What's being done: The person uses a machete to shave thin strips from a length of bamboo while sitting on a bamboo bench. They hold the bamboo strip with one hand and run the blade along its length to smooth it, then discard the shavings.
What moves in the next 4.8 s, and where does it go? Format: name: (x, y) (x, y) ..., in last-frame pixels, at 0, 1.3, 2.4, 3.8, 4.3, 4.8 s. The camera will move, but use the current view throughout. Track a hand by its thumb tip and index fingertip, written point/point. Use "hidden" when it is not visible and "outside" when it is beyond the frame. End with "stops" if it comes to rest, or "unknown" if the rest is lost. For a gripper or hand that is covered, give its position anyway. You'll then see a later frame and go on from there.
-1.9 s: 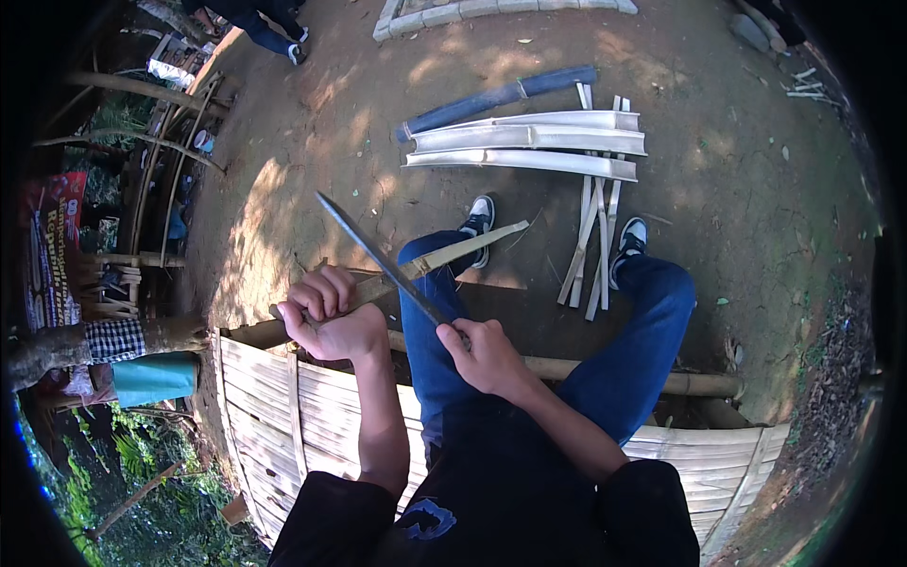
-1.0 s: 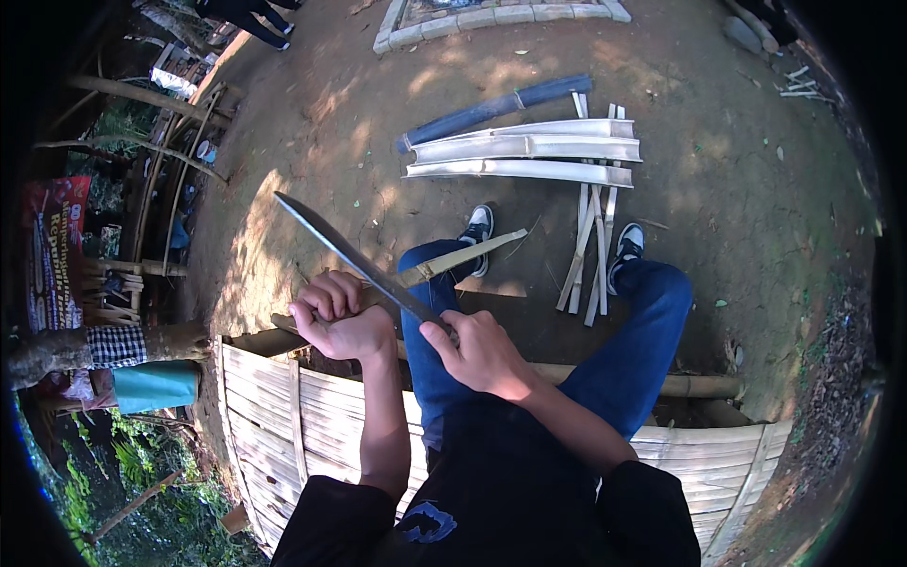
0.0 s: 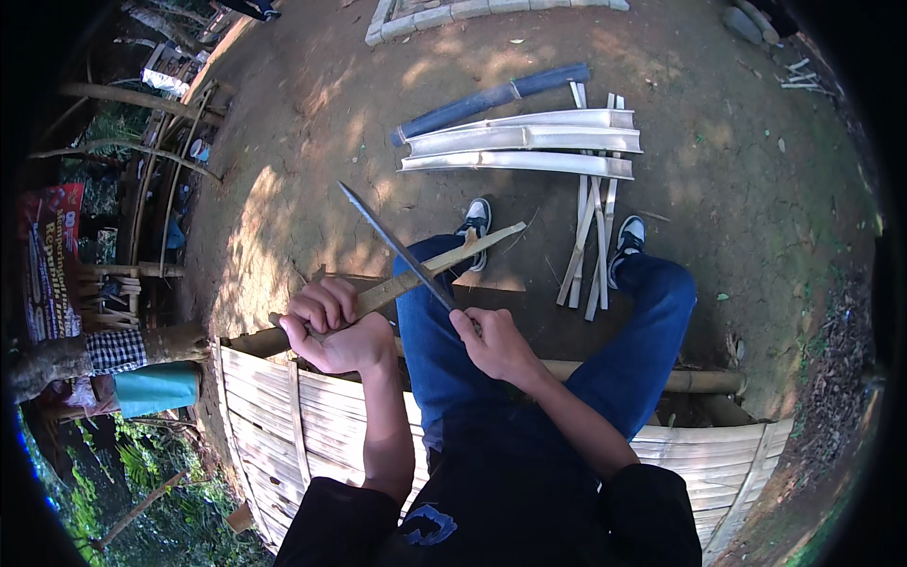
steel machete: (407, 257) (407, 273) (348, 283) (407, 270) (462, 274) (415, 265)
left hand: (274, 316)/(321, 326) (277, 319)/(323, 332) (302, 334)/(315, 332) (293, 332)/(289, 335) (287, 327)/(285, 331) (298, 324)/(291, 323)
right hand: (452, 313)/(465, 334) (452, 321)/(467, 332) (414, 339)/(436, 345) (444, 331)/(456, 352) (494, 311)/(507, 342) (460, 320)/(465, 345)

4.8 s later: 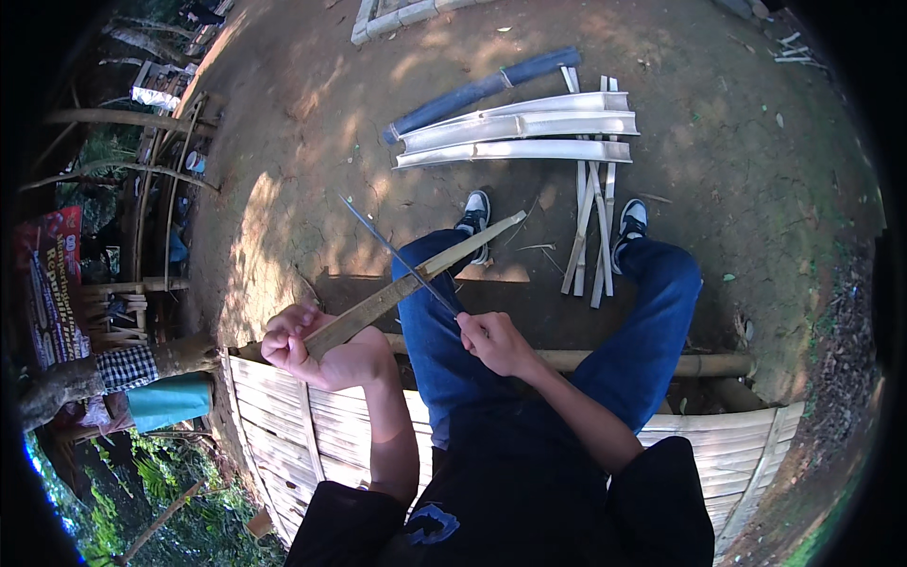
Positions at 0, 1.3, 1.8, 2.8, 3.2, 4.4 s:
steel machete: (408, 266) (446, 250) (393, 280) (417, 268) (451, 254) (502, 243)
long narrow bamboo strip: (414, 279) (400, 285) (402, 286) (427, 294) (407, 275) (402, 244)
left hand: (293, 339)/(287, 338) (276, 341)/(272, 344) (280, 338)/(279, 336) (307, 357)/(310, 352) (269, 327)/(275, 321) (238, 296)/(247, 287)
right hand: (457, 319)/(465, 342) (477, 294)/(487, 334) (436, 326)/(452, 353) (461, 321)/(474, 338) (469, 295)/(480, 312) (511, 269)/(515, 291)

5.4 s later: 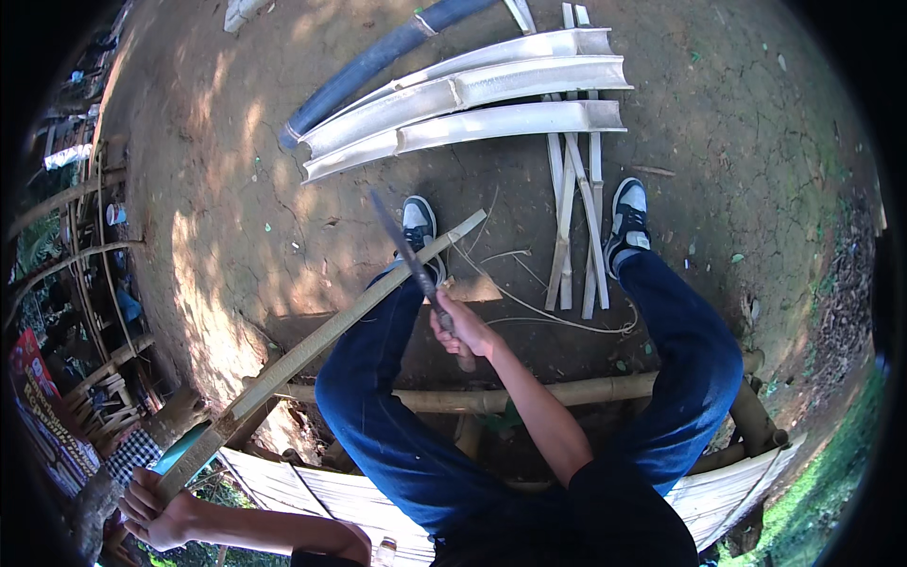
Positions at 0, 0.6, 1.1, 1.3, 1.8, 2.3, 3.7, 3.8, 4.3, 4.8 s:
steel machete: (419, 274) (495, 245) (358, 308) (453, 245) (395, 277) (392, 254) (445, 243) (424, 243) (410, 239) (471, 229)
long narrow bamboo strip: (315, 343) (320, 342) (315, 333) (320, 333) (312, 333) (315, 324) stops
left hand: (121, 513)/(143, 519) (128, 509)/(146, 518) (110, 496)/(130, 506) (112, 491)/(133, 503) (108, 493)/(130, 506) (113, 478)/(134, 488) (102, 478)/(124, 492) stops
right hand: (440, 293)/(443, 330) (503, 271)/(516, 296) (414, 315)/(422, 304) (467, 275)/(475, 284) (429, 295)/(437, 297) (432, 290)/(437, 290) (464, 275)/(472, 287) (453, 282)/(461, 291) (438, 279)/(450, 289) (488, 264)/(497, 281)

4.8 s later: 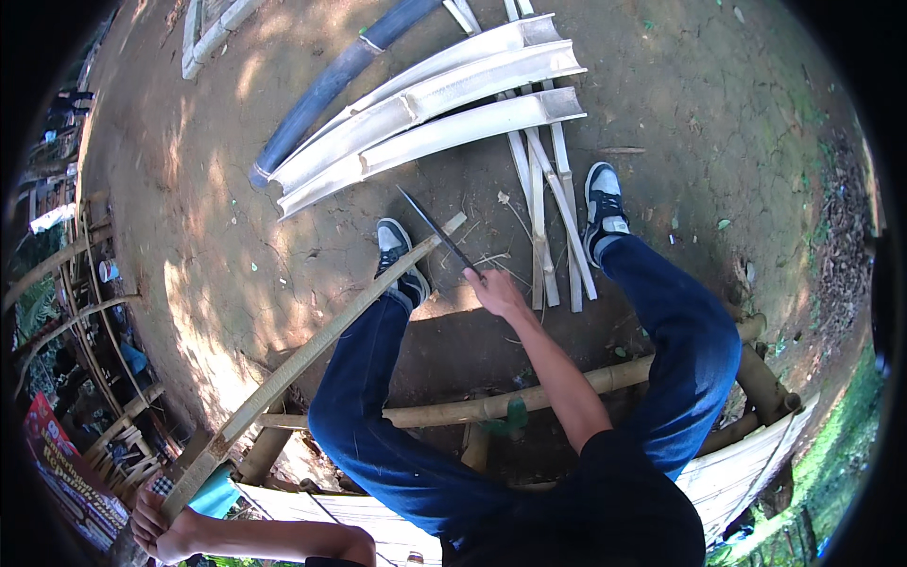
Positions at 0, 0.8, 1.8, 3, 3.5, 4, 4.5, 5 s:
steel machete: (445, 238) (438, 248) (485, 241) (349, 524) (356, 471) (356, 447) (363, 410) (421, 358)
long narrow bamboo strip: (309, 352) (308, 351) (299, 374) outside outside outside outside outside
left hand: (134, 528)/(153, 538) (129, 534)/(149, 546) (145, 541)/(168, 552) outside outside outside outside outside
right hand: (467, 270)/(480, 285) (466, 276)/(478, 283) (499, 258)/(518, 272) (438, 557)/(437, 540) (428, 511)/(442, 499) (416, 492)/(433, 476) (414, 458)/(429, 441) (436, 392)/(452, 411)

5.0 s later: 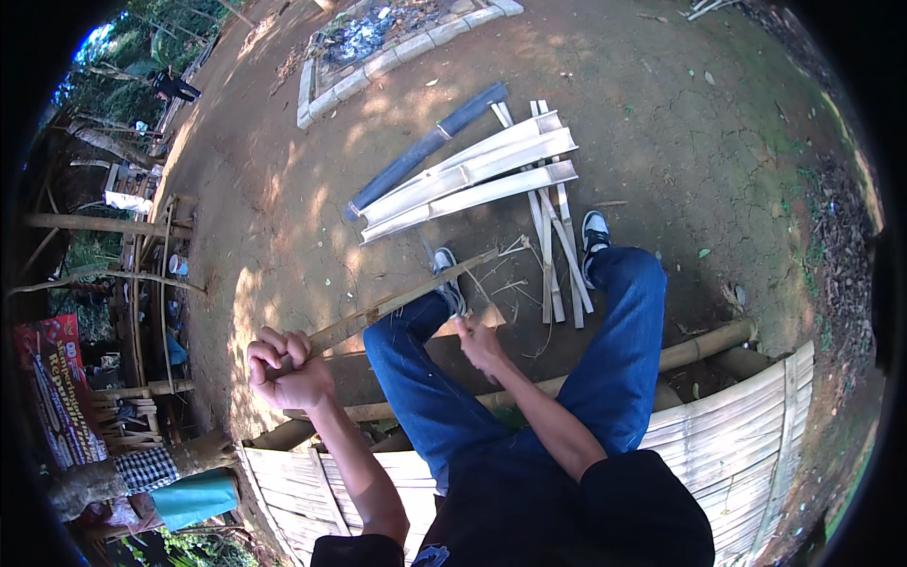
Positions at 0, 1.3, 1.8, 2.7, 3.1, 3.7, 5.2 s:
steel machete: (451, 293) (497, 305) (386, 316) (356, 315) (381, 302) (398, 301) (464, 252)
long narrow bamboo strip: (377, 312) (365, 308) (369, 321) (378, 322) (346, 334) (354, 337) (353, 338)
left hand: (249, 358)/(275, 366) (243, 361)/(267, 360) (263, 367)/(286, 355) (277, 372)/(297, 356) (273, 371)/(291, 356) (294, 367)/(312, 350) (271, 365)/(291, 351)
right hand: (456, 319)/(466, 349) (498, 287)/(486, 314) (417, 368)/(425, 374) (403, 361)/(418, 373) (414, 360)/(427, 383) (425, 357)/(435, 372) (483, 296)/(503, 296)

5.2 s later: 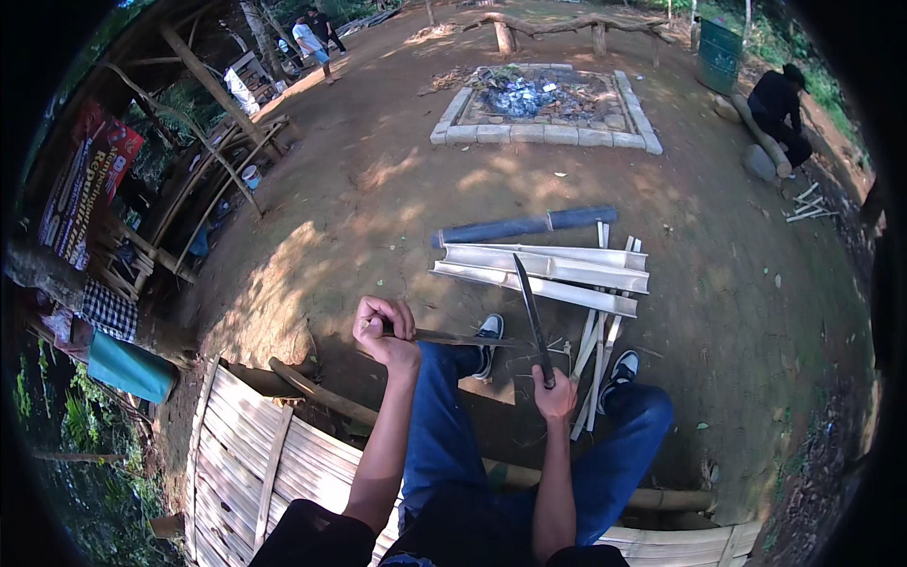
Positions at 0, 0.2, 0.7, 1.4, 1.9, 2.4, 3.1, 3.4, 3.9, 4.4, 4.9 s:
steel machete: (536, 326) (523, 326) (445, 331) (447, 334) (446, 331) (429, 330) (462, 329) (428, 329) (446, 329) stops
long narrow bamboo strip: (453, 337) (469, 333) (468, 338) (475, 331) (471, 330) (463, 335) (469, 338) (471, 339) (475, 342) (486, 340) (473, 335)
left hand: (370, 315)/(391, 315) (379, 306)/(395, 307) (362, 320)/(378, 319) (370, 308)/(389, 308) (362, 304)/(376, 314) (356, 313)/(367, 326) (357, 314)/(370, 328) (364, 317)/(379, 330) (373, 325)/(383, 336) (384, 315)/(395, 330) (364, 310)/(378, 323)
right hand: (533, 367)/(544, 377) (537, 372)/(537, 384) (463, 385)/(459, 405) (466, 383)/(455, 404) (460, 381)/(454, 397) (447, 377)/(446, 393) (469, 376)/(468, 397) (449, 380)/(452, 396) (460, 377)/(461, 391) (470, 378)/(466, 393) (461, 380)/(463, 394)

